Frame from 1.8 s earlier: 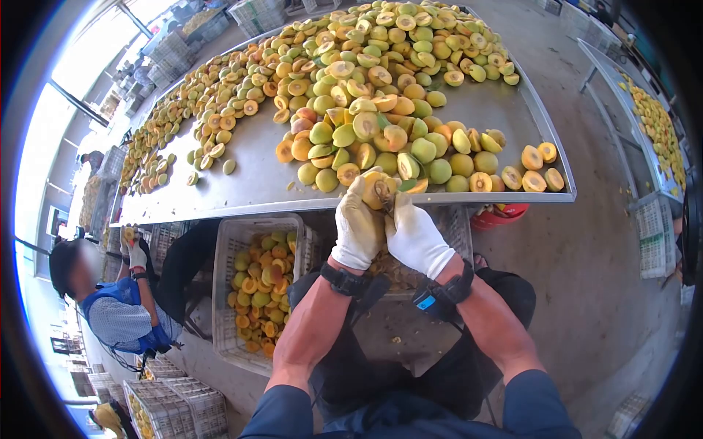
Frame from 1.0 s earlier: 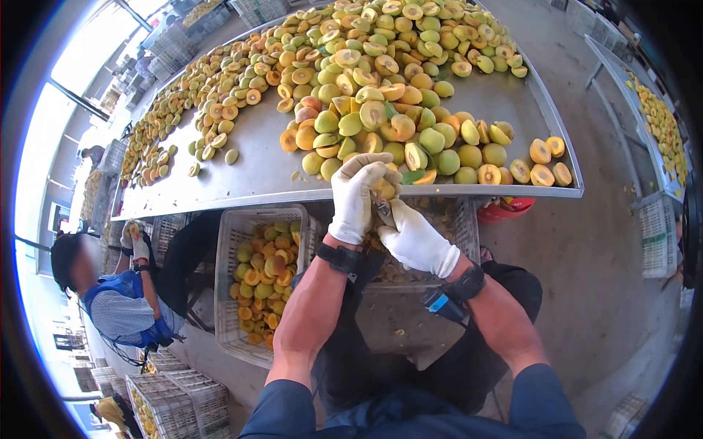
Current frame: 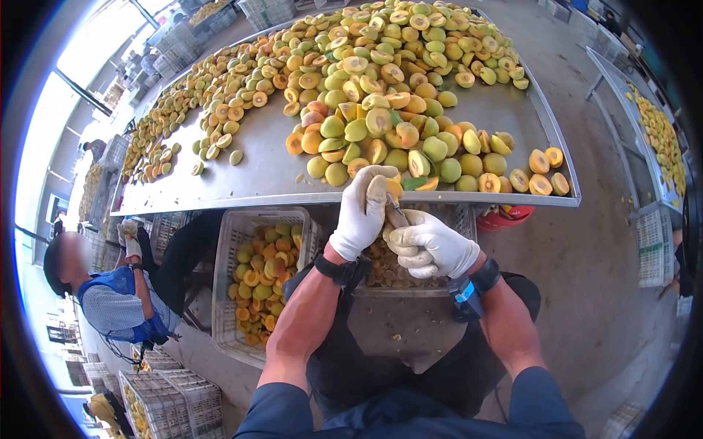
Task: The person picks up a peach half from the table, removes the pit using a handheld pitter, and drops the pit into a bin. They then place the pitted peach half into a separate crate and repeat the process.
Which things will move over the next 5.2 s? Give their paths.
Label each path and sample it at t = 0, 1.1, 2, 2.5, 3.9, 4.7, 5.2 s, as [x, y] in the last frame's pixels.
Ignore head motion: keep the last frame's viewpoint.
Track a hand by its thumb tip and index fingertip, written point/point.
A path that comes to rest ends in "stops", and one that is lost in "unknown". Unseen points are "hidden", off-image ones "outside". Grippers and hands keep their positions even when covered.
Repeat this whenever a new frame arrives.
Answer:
metal handheld pitter: [395, 214] [411, 228] hidden hidden [400, 209] [397, 221] [395, 225]
yellow peach half: [391, 190] [405, 208] hidden hidden hidden hidden hidden
yellow peach half: hidden [389, 179] [389, 179] [396, 179] [389, 196] [392, 209] [393, 210]
left hand: [381, 177]/[391, 174] [402, 186]/[415, 196] [348, 181]/[333, 190] [402, 182]/[386, 173] [379, 184]/[399, 179] [378, 182]/[401, 195] [387, 182]/[405, 199]
right hand: [395, 237]/[400, 234] [411, 250]/[414, 251] [432, 253]/[426, 240] [432, 249]/[429, 239] [401, 224]/[407, 212] [403, 237]/[402, 211] [399, 241]/[398, 218]

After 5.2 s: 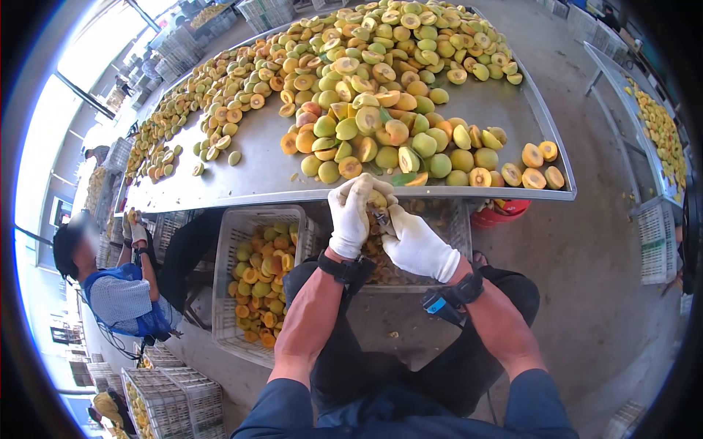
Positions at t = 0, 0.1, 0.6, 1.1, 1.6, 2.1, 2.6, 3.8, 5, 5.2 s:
metal handheld pitter: [382, 219] [383, 221] [380, 221] [380, 224] [376, 221] [377, 217] [377, 225] [407, 227] hidden hidden
yellow peach half: [376, 203] [376, 202] [377, 198] [376, 204] [373, 203] [371, 200] [375, 206] [298, 215] hidden hidden
left hand: [370, 177]/[389, 193] [361, 172]/[384, 186] [360, 168]/[380, 183] [371, 177]/[386, 194] [374, 172]/[392, 186] [362, 175]/[382, 171] [372, 190]/[389, 188] [297, 198]/[308, 192] [404, 158]/[413, 143] [411, 168]/[422, 137]
right hand: [386, 235]/[385, 213] [387, 233]/[385, 210] [381, 235]/[381, 218] [373, 246]/[371, 238] [376, 250]/[375, 246] [372, 239]/[373, 239] [380, 252]/[383, 247] [429, 246]/[409, 214] [429, 240]/[427, 235] [436, 234]/[435, 228]

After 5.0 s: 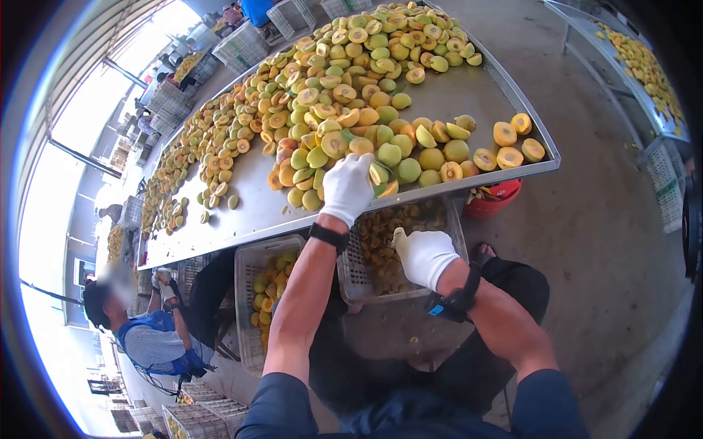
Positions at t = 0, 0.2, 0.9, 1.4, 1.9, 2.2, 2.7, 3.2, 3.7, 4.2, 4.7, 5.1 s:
metal handheld pitter: hidden hidden [387, 189] [364, 189] [379, 181] [382, 190] [365, 196] [353, 226] [351, 218] [356, 230] [354, 237] [352, 242]
pale yellow-green peach half: [378, 173] [383, 178] [352, 225] [367, 230] [370, 231] [348, 218] [352, 215] [335, 206] [336, 208] [341, 220] [351, 234] [349, 223]
green leaf: [379, 190] [371, 194] [331, 217] [355, 216] [384, 202] [377, 214] hidden hidden hidden hidden hidden hidden
left hand: [366, 173]/[371, 157] [379, 179]/[383, 148] [347, 227]/[346, 187] [361, 221]/[361, 201] [358, 230]/[354, 194] [338, 220]/[342, 203] [332, 205]/[352, 204] [311, 199]/[334, 184] [315, 202]/[336, 185] [332, 216]/[349, 206] [353, 219]/[363, 220] [340, 207]/[349, 200]
right hand: [405, 246]/[406, 240] [409, 238]/[411, 233] [382, 210]/[389, 189] [365, 207]/[361, 190] [370, 199]/[370, 189] [381, 205]/[384, 192] [368, 216]/[366, 196] [357, 233]/[361, 221] [356, 228]/[360, 213] [364, 245]/[366, 230] [369, 256]/[369, 243] [353, 254]/[352, 239]

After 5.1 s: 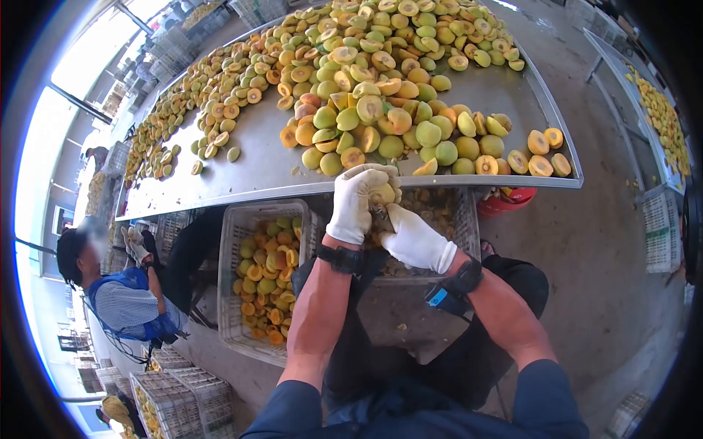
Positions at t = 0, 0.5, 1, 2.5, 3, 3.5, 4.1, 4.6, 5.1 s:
metal handheld pitter: [381, 218] [392, 201] [388, 211] [399, 197] [415, 206] hidden hidden hidden [412, 196]
pale yellow-green peach half: [381, 196] [389, 178] [388, 191] [384, 178] [364, 196] [369, 208] [399, 208] [285, 206] hidden
peach pit with yellow flesh: hidden hidden hidden [387, 178] [402, 202] [400, 210] hidden hidden hidden
left hand: [381, 177]/[390, 171] [378, 161]/[387, 150] [375, 172]/[391, 175] [363, 165]/[381, 157] [349, 197]/[369, 175] [359, 191]/[378, 193] [401, 206]/[400, 199] [288, 204]/[282, 202] [322, 170]/[316, 170]
right hand: [381, 231]/[381, 215] [387, 219]/[389, 216] [388, 228]/[397, 233] [389, 215]/[395, 215] [432, 221]/[415, 193] [425, 232]/[408, 200] [435, 228]/[436, 223] [426, 227]/[429, 217] [410, 210]/[408, 199]

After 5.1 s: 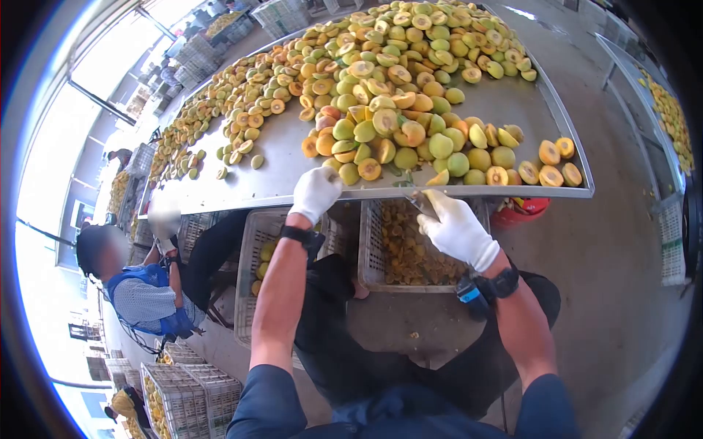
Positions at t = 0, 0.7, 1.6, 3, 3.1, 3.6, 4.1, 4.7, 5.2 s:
metal handheld pitter: [421, 204] [424, 207] [400, 198] [387, 215] [383, 215] [386, 204] [395, 218] [422, 225] hidden
green-skinned peach half: [348, 173] [338, 150] [388, 187] [382, 194] [380, 194] [384, 185] [392, 203] [376, 203] [283, 244]
left hand: [339, 179]/[334, 179] [335, 155]/[337, 162] [370, 169]/[401, 176] [378, 173]/[389, 182] [375, 176]/[388, 183] [372, 164]/[397, 176] [387, 181]/[408, 202] [377, 180]/[395, 183] [292, 214]/[277, 223]
right hand: [418, 218]/[417, 208] [433, 220]/[428, 204] [400, 213]/[408, 205] [380, 232]/[381, 227] [377, 230]/[377, 224] [381, 223]/[380, 222] [402, 233]/[397, 243] [444, 257]/[424, 219] [440, 246]/[435, 236]

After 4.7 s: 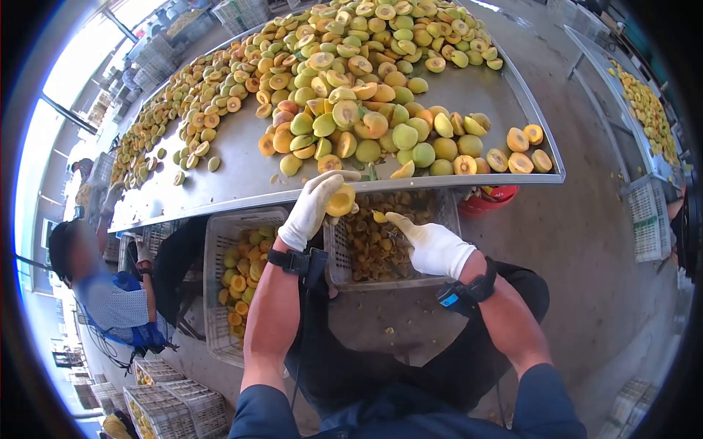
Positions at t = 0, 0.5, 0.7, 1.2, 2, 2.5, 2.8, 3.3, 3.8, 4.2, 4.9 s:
metal handheld pitter: [390, 221] hidden hidden hidden [377, 202] [373, 212] [371, 220] [367, 214] [364, 224] [402, 202] [402, 216]
green-skinned peach half: [339, 201] [244, 251] hidden hidden hidden hidden hidden hidden hidden hidden hidden
orange-yellow peach half: [403, 170] [403, 170] [403, 170] [405, 170] [360, 197] [360, 201] [360, 207] [358, 190] [360, 201] [361, 201] [323, 210]
left hand: [340, 175]/[358, 178] [251, 218]/[237, 228] [332, 170]/[318, 181] [416, 169]/[404, 166] [343, 175]/[370, 178] [350, 180]/[373, 185] [366, 190]/[379, 198] [347, 176]/[356, 173] [344, 172]/[372, 190] [373, 194]/[373, 189] [319, 191]/[324, 198]
right hand: [416, 252]/[392, 214] [410, 241]/[404, 231] [402, 246]/[396, 236] [416, 244]/[410, 233] [384, 221]/[389, 203] [374, 227]/[381, 216] [377, 232]/[381, 219] [364, 238]/[358, 227] [371, 246]/[366, 243] [404, 228]/[400, 220] [419, 226]/[418, 221]

